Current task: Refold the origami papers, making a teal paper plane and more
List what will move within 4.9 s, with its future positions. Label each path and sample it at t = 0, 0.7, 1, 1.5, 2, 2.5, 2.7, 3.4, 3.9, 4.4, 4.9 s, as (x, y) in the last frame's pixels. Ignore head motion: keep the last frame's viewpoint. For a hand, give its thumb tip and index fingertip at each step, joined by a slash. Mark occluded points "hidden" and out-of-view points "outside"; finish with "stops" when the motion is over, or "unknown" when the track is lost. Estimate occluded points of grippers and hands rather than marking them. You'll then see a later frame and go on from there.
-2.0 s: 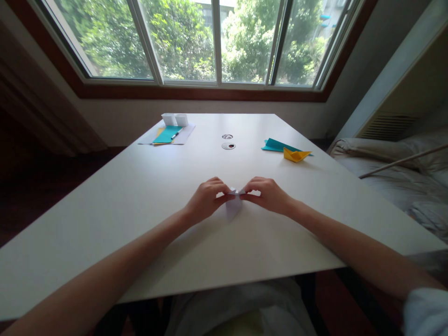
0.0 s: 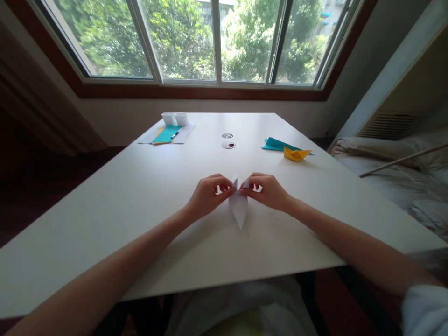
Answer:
white origami paper crane: (239, 202) (240, 202) (236, 203) (233, 202) stops
left hand: (235, 189)/(233, 191) (235, 193)/(233, 191) (236, 194)/(234, 195) (232, 193)/(231, 195) (237, 195)/(235, 193) (238, 194)/(237, 194) (239, 195)/(236, 195) (240, 193)/(238, 192) (240, 191)/(239, 189) (240, 190)/(241, 191) (239, 190)/(240, 179)

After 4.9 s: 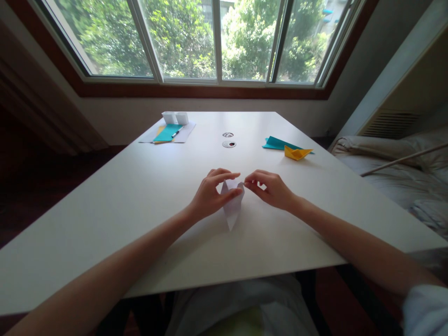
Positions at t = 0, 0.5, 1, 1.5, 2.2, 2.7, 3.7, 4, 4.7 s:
white origami paper crane: (232, 203) (239, 202) (237, 185) (238, 185) (241, 184) (239, 189) (242, 189) stops
left hand: (240, 188)/(240, 177) (236, 189)/(232, 175) (234, 183)/(230, 180) (229, 183)/(228, 178) (226, 184)/(228, 180) (224, 193)/(222, 196) (229, 188)/(230, 181) (221, 179)/(224, 180) (232, 184)/(229, 181)
right hand: (248, 185)/(246, 186) (250, 182)/(246, 183) (242, 190)/(243, 192) (248, 188)/(248, 192) (254, 183)/(251, 180) (258, 177)/(256, 169) (250, 182)/(251, 183) stops

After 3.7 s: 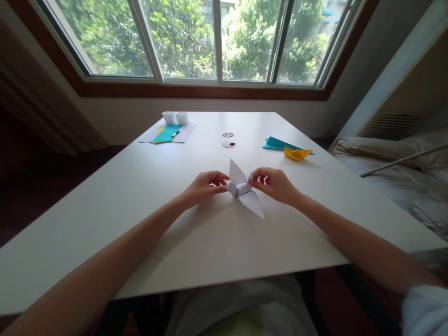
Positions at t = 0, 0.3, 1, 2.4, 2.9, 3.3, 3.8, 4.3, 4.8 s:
white origami paper crane: (242, 189) (242, 187) (243, 187) (308, 160) stops
left hand: (229, 188)/(230, 181) (222, 179)/(225, 180) (232, 184)/(230, 181) (221, 182)/(220, 179) (233, 198)/(222, 179) stops
right hand: (251, 182)/(251, 183) (252, 182)/(252, 182) (253, 184)/(254, 183) (302, 145)/(301, 133) (246, 198)/(249, 176) unknown

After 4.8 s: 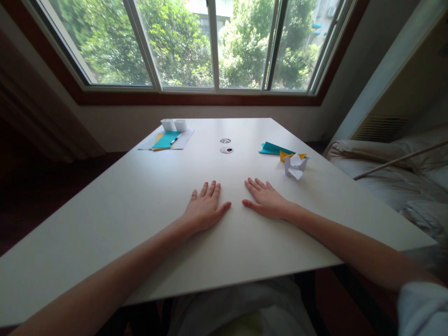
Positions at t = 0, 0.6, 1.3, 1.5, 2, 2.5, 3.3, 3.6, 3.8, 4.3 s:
white origami paper crane: (295, 167) (295, 167) (295, 167) (295, 167) (290, 167) (236, 185) (232, 194) (233, 196) (239, 184) (232, 182)

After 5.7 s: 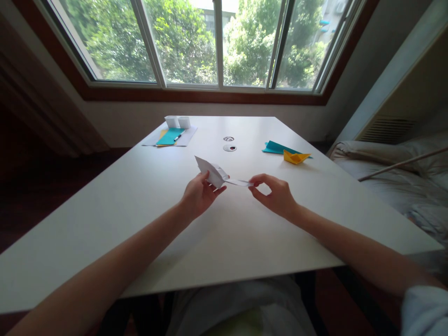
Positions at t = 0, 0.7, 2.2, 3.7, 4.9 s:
white origami paper crane: (218, 175) (223, 171) (246, 182) (241, 185) (243, 181)
left hand: (211, 172)/(216, 169) (212, 171)/(212, 169) (231, 191)/(237, 188) (236, 186)/(237, 184) (242, 187)/(232, 178)
right hand: (253, 189)/(250, 184) (258, 182)/(255, 182) (255, 190)/(252, 189) (246, 185)/(244, 174) (245, 187)/(250, 181)

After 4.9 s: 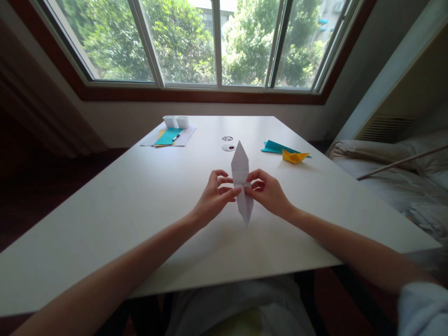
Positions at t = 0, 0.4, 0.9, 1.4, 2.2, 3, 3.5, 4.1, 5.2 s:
white origami paper crane: (242, 183) (247, 176) (248, 172) (248, 171) (238, 177) (235, 183) (238, 183) (238, 182) (237, 186)
left hand: (241, 188)/(231, 179) (245, 196)/(240, 194) (243, 189)/(235, 193) (242, 191)/(235, 192) (236, 182)/(226, 180) (236, 182)/(226, 182) (237, 187)/(228, 182) (231, 179)/(225, 182) (231, 182)/(221, 185)
right hand: (244, 188)/(249, 183) (247, 181)/(256, 176) (247, 179)/(255, 173) (248, 178)/(255, 172) (241, 184)/(244, 176) (243, 185)/(246, 180) (242, 183)/(246, 175) (243, 183)/(244, 182) (241, 186)/(237, 179)

